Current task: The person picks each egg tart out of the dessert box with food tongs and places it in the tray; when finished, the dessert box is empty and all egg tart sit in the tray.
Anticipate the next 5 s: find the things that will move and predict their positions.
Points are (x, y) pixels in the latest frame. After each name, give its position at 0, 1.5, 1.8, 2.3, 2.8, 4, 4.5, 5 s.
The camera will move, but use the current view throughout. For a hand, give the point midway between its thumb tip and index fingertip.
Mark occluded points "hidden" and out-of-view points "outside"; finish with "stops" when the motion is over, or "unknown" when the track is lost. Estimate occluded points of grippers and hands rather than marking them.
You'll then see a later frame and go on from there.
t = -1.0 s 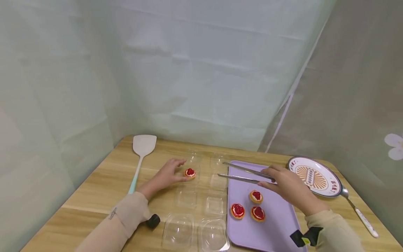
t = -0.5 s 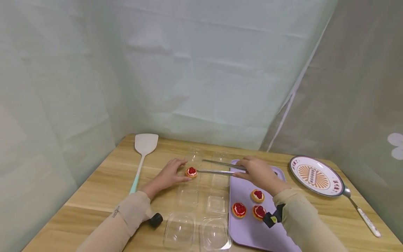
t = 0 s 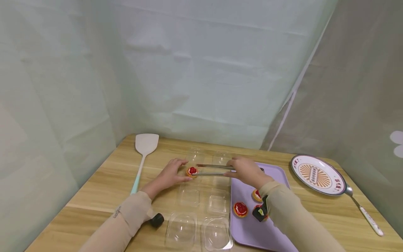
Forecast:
metal food tongs: (227, 171) (226, 169) (234, 168) (247, 166) (263, 171) (280, 194) (280, 197) (281, 199)
egg tart with red topping: (192, 172) (194, 168) (200, 165) (209, 161) (225, 165) (242, 184) (241, 187) (241, 188)
right hand: (219, 173) (217, 173) (225, 171) (237, 169) (255, 174) (271, 195) (271, 199) (272, 200)

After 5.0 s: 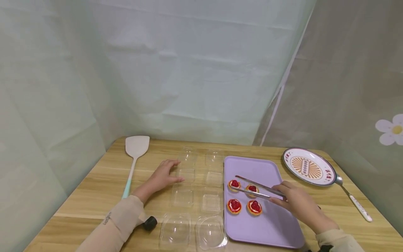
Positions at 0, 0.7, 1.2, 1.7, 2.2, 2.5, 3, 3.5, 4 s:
metal food tongs: (273, 195) (281, 189) (297, 191) (308, 195) (314, 198) (315, 201) (315, 201) (315, 202) hidden
right hand: (264, 196) (280, 194) (296, 196) (308, 201) (316, 206) (316, 208) stops

